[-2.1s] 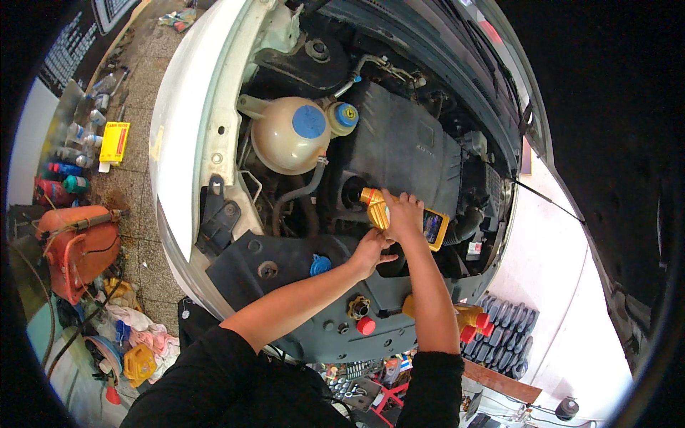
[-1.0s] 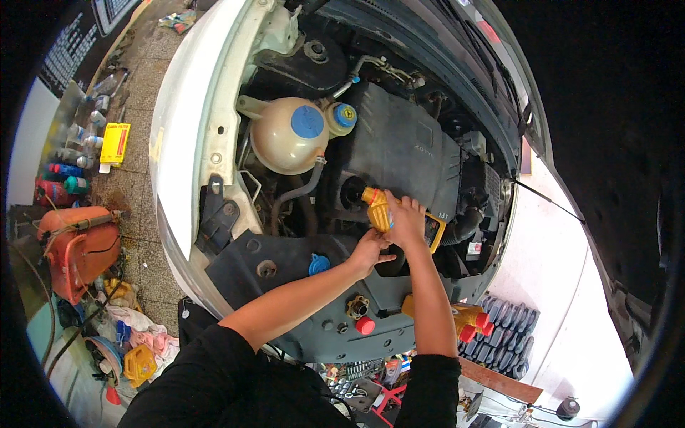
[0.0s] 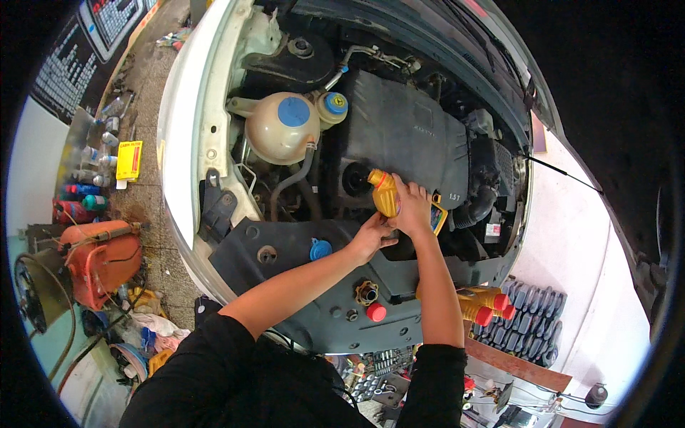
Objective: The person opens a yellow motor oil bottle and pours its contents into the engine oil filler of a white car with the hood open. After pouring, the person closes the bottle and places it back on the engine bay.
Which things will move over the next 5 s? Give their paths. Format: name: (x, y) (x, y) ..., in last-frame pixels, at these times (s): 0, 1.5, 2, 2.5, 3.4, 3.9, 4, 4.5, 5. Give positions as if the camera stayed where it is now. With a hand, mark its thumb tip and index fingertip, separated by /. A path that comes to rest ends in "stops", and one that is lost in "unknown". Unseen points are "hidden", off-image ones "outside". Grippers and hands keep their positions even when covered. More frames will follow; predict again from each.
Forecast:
yellow motor oil bottle: (407, 205) (406, 205) (398, 194) (438, 242) (324, 298) (311, 306) (311, 302) (319, 294) (312, 312)
red bottle cap: (376, 311) (376, 311) (376, 311) (371, 315) (357, 326) (372, 339) (373, 336) (389, 335) (399, 364)
left hand: (392, 228)/(394, 210) (391, 228)/(395, 211) (388, 227)/(387, 207) (363, 308)/(378, 301) (360, 352)/(373, 323) (374, 350)/(398, 301) (368, 327)/(382, 285) (401, 384)/(411, 323) (409, 409)/(429, 363)
right hand: (392, 220)/(396, 174) (392, 221)/(395, 175) (391, 213)/(402, 169) (437, 283)/(498, 259) (337, 365)/(387, 339) (332, 395)/(393, 355) (336, 388)/(400, 351) (347, 372)/(410, 354) (347, 396)/(415, 372)

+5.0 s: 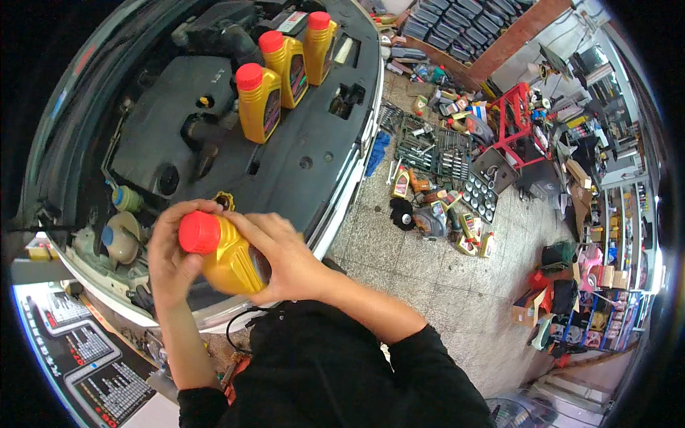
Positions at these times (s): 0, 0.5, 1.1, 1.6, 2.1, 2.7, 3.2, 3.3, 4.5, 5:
yellow motor oil bottle: (233, 260) (254, 268) (381, 246) (401, 202) (419, 186) stops
red bottle cap: (199, 232) (233, 231) (410, 204) hidden hidden hidden hidden hidden hidden hidden
yellow motor oil bottle: (259, 106) (259, 106) (259, 106) (273, 104) (281, 253) (242, 255) (259, 279) (263, 286) (255, 249) (287, 252)
left hand: (206, 260)/(194, 202) (268, 221)/(249, 215) (255, 103)/(208, 83) (268, 81)/(257, 77) (276, 237)/(254, 221) (229, 264)/(206, 250) (242, 300)/(225, 274) (248, 315)/(234, 288) (240, 227)/(231, 227) (277, 259)/(265, 248)
right hand: (249, 292)/(231, 209) (295, 294)/(262, 212) (388, 225)/(407, 216) (401, 203)/(414, 193) (313, 284)/(281, 215) (254, 284)/(250, 239) (270, 304)/(251, 255) (276, 310)/(251, 259) (254, 276)/(273, 234) (275, 285)/(285, 236)

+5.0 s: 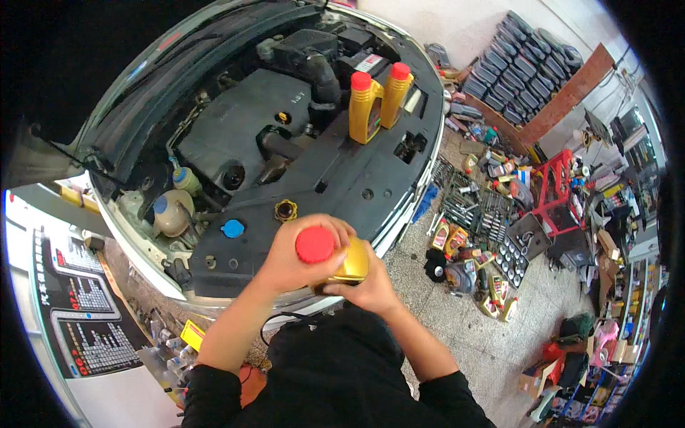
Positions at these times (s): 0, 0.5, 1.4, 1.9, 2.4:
yellow motor oil bottle: (345, 260) (343, 286) (383, 249) (397, 271) (433, 269)
left hand: (342, 258)/(334, 247) (346, 277)/(340, 264) (383, 227)/(377, 224) (400, 249)/(390, 246) (441, 271)/(438, 257)
right hand: (324, 287)/(344, 248) (333, 306)/(344, 265) (362, 266)/(385, 243) (377, 289)/(402, 269) (418, 290)/(427, 259)

